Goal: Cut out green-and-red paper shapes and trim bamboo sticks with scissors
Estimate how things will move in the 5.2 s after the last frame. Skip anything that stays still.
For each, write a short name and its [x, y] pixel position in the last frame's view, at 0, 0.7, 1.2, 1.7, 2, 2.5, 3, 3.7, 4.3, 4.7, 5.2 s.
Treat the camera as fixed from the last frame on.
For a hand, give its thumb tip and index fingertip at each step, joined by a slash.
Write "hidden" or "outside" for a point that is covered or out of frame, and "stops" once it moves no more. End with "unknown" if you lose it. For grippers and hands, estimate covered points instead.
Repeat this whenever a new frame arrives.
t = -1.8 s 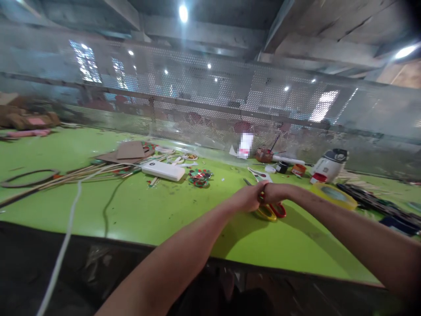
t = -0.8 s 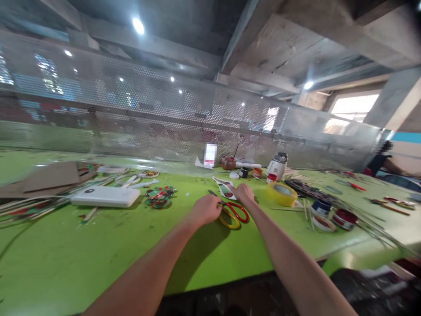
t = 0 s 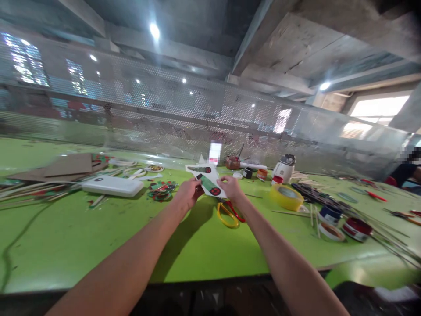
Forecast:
scissors with red and yellow handles: [228, 212] [228, 212] [228, 212] [226, 211] [225, 212] [232, 197] [218, 195] [215, 202] [213, 205] stops
paper with broad green-and-red shape: [210, 184] [200, 185] [195, 180] [184, 181] [184, 181] [179, 178] [181, 179] [183, 182] [182, 177] stops
left hand: [205, 180]/[205, 178] [198, 174]/[202, 174] [196, 174]/[197, 173] [190, 172]/[189, 173] [194, 170]/[191, 172] [197, 176]/[194, 171] [192, 171]/[190, 172] [194, 168]/[192, 169] [190, 170]/[188, 166] stops
right hand: [216, 181]/[217, 183] [211, 187]/[214, 192] [218, 190]/[221, 193] [232, 212]/[226, 205] [230, 216]/[225, 209] [230, 202]/[230, 198] [212, 195]/[215, 196] [209, 195]/[213, 203] [206, 197]/[214, 208] stops

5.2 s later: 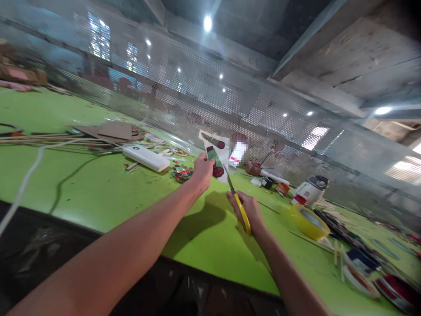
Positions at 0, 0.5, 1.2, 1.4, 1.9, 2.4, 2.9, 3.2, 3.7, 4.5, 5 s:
scissors with red and yellow handles: [237, 200] [239, 202] [241, 203] [244, 202] [244, 203] [244, 205] [248, 201] stops
paper with broad green-and-red shape: [216, 163] [218, 166] [225, 171] [230, 176] [228, 178] [225, 180] [219, 185] [216, 184] [217, 183] [230, 187] [225, 186]
left hand: [218, 159]/[215, 157] [221, 162]/[218, 158] [227, 167]/[226, 162] [232, 173]/[232, 167] [228, 164]/[231, 167] [227, 164]/[229, 167] [229, 172]/[228, 177] [231, 173]/[229, 178] [232, 173]/[229, 178] [237, 172]/[239, 174] [235, 174]/[235, 176]
right hand: [226, 194]/[232, 205] [229, 192]/[231, 205] [233, 189]/[236, 206] [239, 186]/[236, 207] [241, 187]/[240, 206] [238, 188]/[232, 204] [245, 191]/[235, 202] [249, 190]/[234, 197] [246, 186]/[233, 192] [244, 187]/[240, 206] [243, 187]/[236, 199]

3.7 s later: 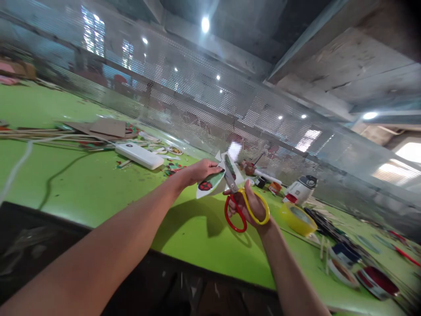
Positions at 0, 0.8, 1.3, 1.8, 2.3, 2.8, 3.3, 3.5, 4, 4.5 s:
scissors with red and yellow handles: [241, 198] [239, 199] [240, 198] [238, 200] [240, 202] [244, 196] [249, 189] [259, 190] [258, 189] [239, 192]
paper with broad green-and-red shape: [210, 182] [223, 186] [218, 184] [204, 184] [203, 184] [207, 185] [229, 173] [233, 179] [232, 195] [222, 156]
left hand: [225, 172]/[223, 176] [230, 171]/[232, 173] [228, 173]/[228, 175] [220, 177]/[216, 180] [221, 179]/[219, 180] [220, 177]/[219, 178] [221, 164]/[222, 163] [221, 176]/[221, 174] [235, 193]/[235, 196] [226, 165]/[223, 161]
right hand: [238, 184]/[226, 191] [236, 185]/[232, 204] [235, 185]/[229, 197] [232, 193]/[230, 206] [233, 192]/[228, 202] [235, 185]/[234, 196] [237, 185]/[240, 178] [250, 183]/[254, 177] [249, 180]/[250, 176] [232, 183]/[230, 180]

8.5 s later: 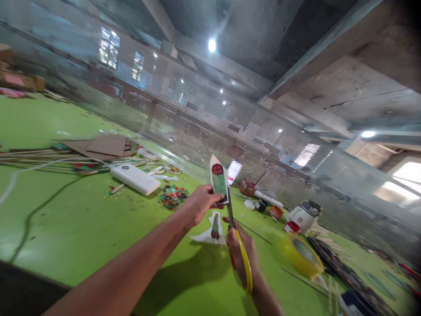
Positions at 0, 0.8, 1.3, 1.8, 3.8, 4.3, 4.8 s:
scissors with red and yellow handles: [235, 233] [235, 233] [235, 235] hidden [233, 239] [235, 243] [231, 242]
paper with broad green-and-red shape: [219, 181] [219, 182] [219, 182] [218, 182] [222, 191] [223, 193] [217, 195]
left hand: [225, 196]/[225, 195] [226, 197]/[225, 196] [226, 197]/[226, 196] [226, 198]/[225, 196] [226, 199]/[227, 198] [228, 201]/[229, 201] [222, 187]/[220, 191]

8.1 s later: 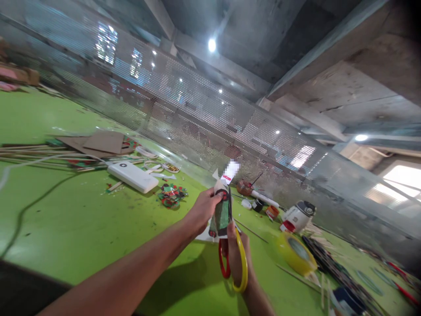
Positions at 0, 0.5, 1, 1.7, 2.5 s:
paper with broad green-and-red shape: [222, 212] [221, 213] [220, 215] [215, 214] [211, 217]
left hand: [226, 195]/[228, 196] [226, 196]/[227, 198] [230, 198]/[229, 200] [226, 198]/[227, 200] [228, 202]/[227, 205]
right hand: [229, 223]/[221, 245] [229, 222]/[220, 235] [233, 222]/[227, 241] [230, 224]/[220, 229] [232, 224]/[221, 227]

